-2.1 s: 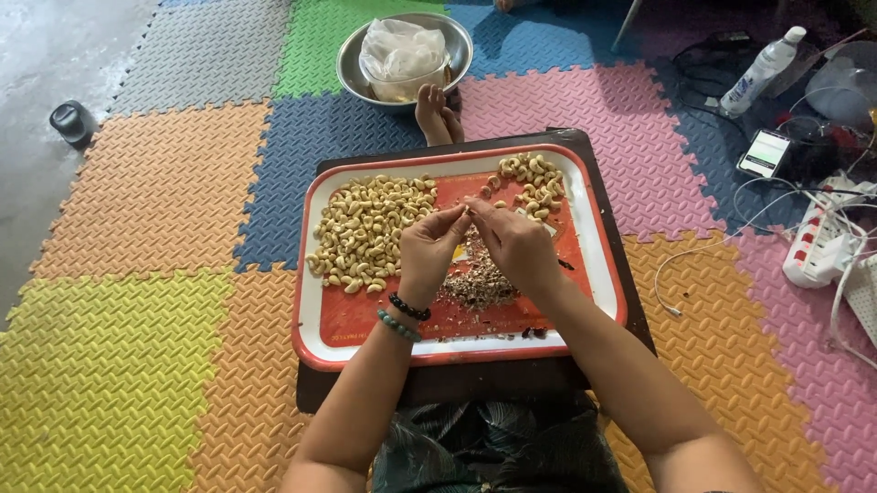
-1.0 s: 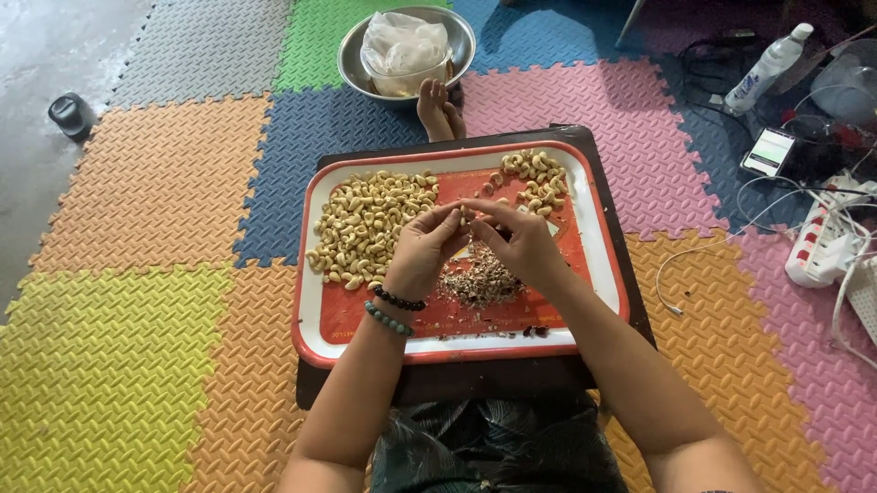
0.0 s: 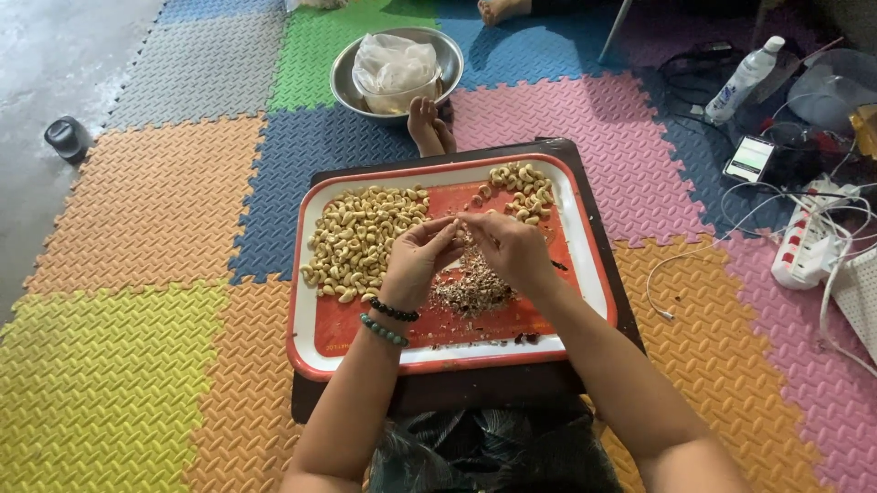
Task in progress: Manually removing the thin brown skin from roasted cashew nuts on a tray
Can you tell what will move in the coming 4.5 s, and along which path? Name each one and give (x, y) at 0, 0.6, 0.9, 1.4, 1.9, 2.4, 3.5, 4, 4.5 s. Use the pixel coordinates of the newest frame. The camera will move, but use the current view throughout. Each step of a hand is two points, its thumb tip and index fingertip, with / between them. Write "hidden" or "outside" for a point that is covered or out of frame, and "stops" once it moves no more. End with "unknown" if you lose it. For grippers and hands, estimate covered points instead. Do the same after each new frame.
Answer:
small dark-handled peeling knife: (556, 264) (490, 239) (491, 240) (557, 259) (517, 224) (582, 261) (555, 244) (502, 208) (501, 214)
left hand: (452, 227)/(452, 221) (457, 228)/(455, 214) (454, 229)/(454, 215) (452, 229)/(454, 218) (448, 226)/(448, 213) (451, 232)/(453, 217) (432, 225)/(423, 192) (447, 232)/(453, 213) (455, 224)/(456, 206)
right hand: (469, 224)/(460, 216) (468, 235)/(459, 213) (468, 235)/(458, 214) (466, 230)/(457, 216) (489, 213)/(480, 200) (496, 240)/(493, 202) (464, 219)/(458, 178) (493, 226)/(484, 181) (476, 208)/(475, 176)

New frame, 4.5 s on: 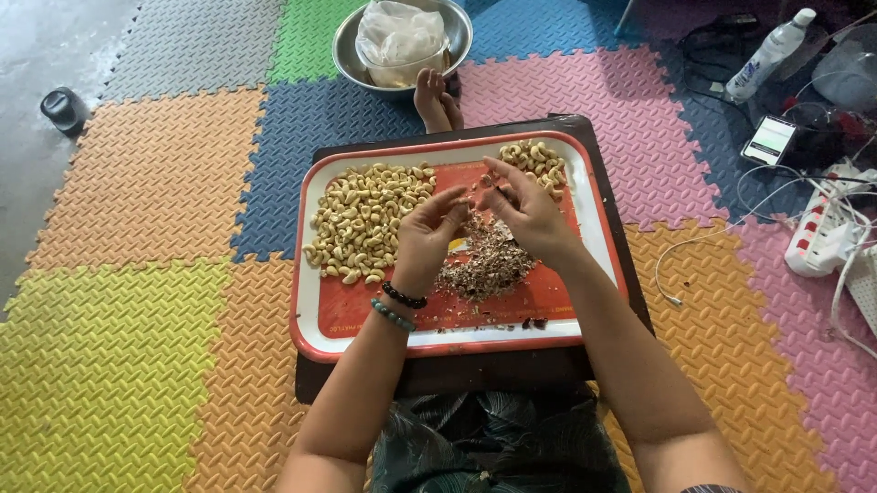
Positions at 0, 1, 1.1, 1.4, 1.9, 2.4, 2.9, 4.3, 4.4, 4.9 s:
small dark-handled peeling knife: (510, 196) (578, 245) (575, 250) (579, 247) (509, 227) (514, 224) (507, 232) (572, 255) stops
right hand: (484, 189)/(483, 155) (483, 209)/(472, 197) (481, 211)/(469, 194) (484, 211)/(474, 202) (479, 217)/(471, 196) (489, 212)/(477, 196) (478, 221)/(468, 204) (479, 216)/(471, 199) stops

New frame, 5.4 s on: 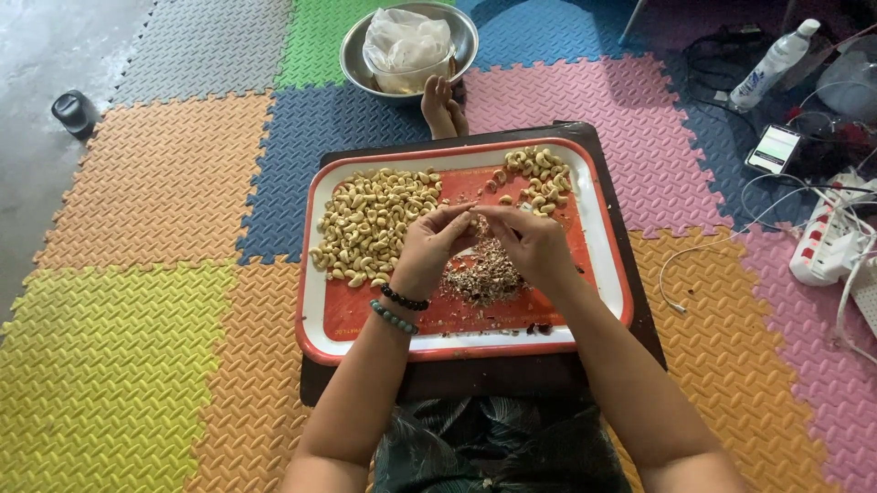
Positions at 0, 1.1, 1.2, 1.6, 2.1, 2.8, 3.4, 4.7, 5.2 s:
small dark-handled peeling knife: (518, 234) (516, 232) (517, 232) (522, 229) (519, 232) (544, 212) (581, 234) (516, 228) (516, 229)
cashew nut: (473, 216) (474, 210) (474, 211) (476, 212) (475, 214) (458, 205) hidden hidden hidden
left hand: (468, 214)/(472, 206) (465, 207)/(472, 213) (466, 208)/(472, 213) (464, 207)/(472, 218) (465, 207)/(471, 222) (450, 200)/(454, 215) (448, 217)/(454, 210) (477, 214)/(474, 205) (475, 214)/(474, 204)
right hand: (487, 217)/(475, 206) (488, 219)/(479, 202) (490, 217)/(480, 203) (493, 211)/(485, 199) (491, 213)/(480, 201) (523, 195)/(515, 173) (503, 199)/(497, 168) (486, 216)/(482, 200) (485, 217)/(481, 200)

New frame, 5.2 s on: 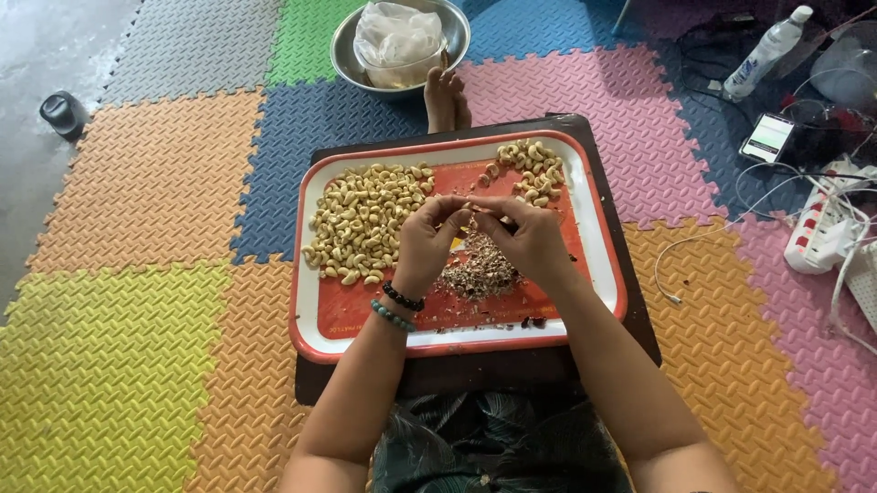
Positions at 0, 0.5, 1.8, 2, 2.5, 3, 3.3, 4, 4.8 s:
small dark-handled peeling knife: (508, 225) (508, 223) (507, 224) (508, 225) (511, 223) (509, 222) (578, 180) (598, 239) (505, 221)
left hand: (467, 210)/(467, 200) (467, 210)/(467, 201) (464, 210)/(466, 197) (466, 213)/(466, 198) (455, 202)/(460, 204) (453, 201)/(457, 199) (438, 199)/(435, 193) (466, 222)/(469, 201) (455, 201)/(461, 193)
right hand: (477, 213)/(473, 196) (480, 214)/(475, 196) (479, 213)/(474, 197) (480, 212)/(471, 199) (483, 210)/(474, 196) (483, 211)/(474, 196) (556, 172)/(574, 131) (519, 195)/(520, 158) (478, 210)/(471, 191)

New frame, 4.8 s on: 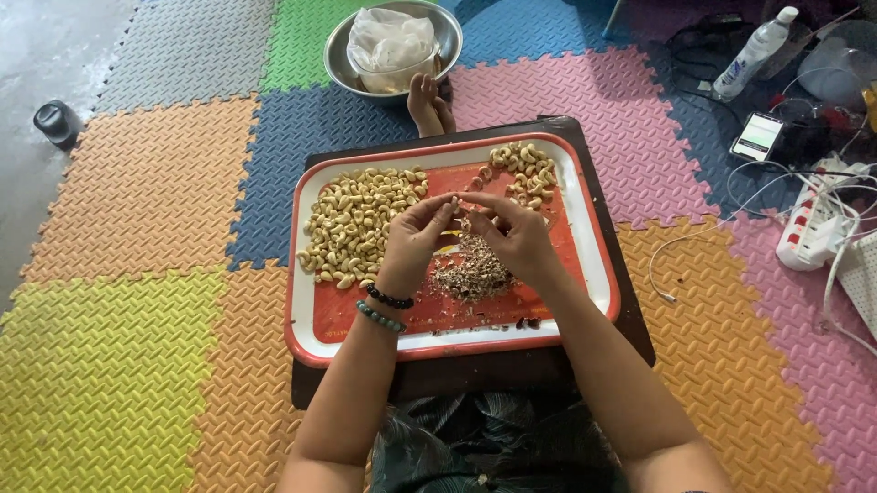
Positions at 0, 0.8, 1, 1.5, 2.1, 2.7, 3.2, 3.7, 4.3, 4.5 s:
small dark-handled peeling knife: (499, 223) (500, 229) (565, 253) (497, 226) (496, 227) (496, 227) (497, 228) (561, 257) (501, 226) (569, 190)
left hand: (449, 205)/(454, 196) (450, 209)/(460, 201) (447, 210)/(458, 208) (452, 211)/(459, 200) (454, 212)/(459, 202) (452, 212)/(454, 200) (448, 209)/(457, 202) (454, 213)/(459, 207) (461, 217)/(455, 211) (426, 209)/(414, 188)
right hand: (472, 212)/(465, 194) (468, 216)/(463, 195) (472, 213)/(464, 203) (469, 216)/(463, 196) (469, 215)/(462, 197) (467, 217)/(460, 209) (471, 216)/(463, 197) (470, 216)/(462, 204) (475, 216)/(461, 205) (548, 180)/(553, 153)

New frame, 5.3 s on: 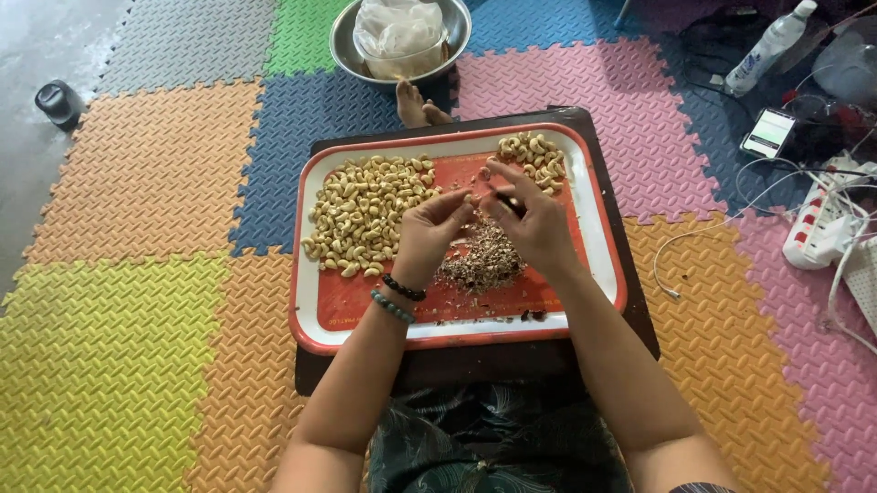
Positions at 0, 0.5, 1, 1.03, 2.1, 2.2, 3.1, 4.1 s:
right hand: (480, 200)/(487, 164) (476, 208)/(470, 186) (478, 208)/(473, 188) (478, 208)/(474, 189) (482, 210)/(473, 194) (480, 209)/(469, 194) (481, 209)/(470, 193) (488, 201)/(476, 192)

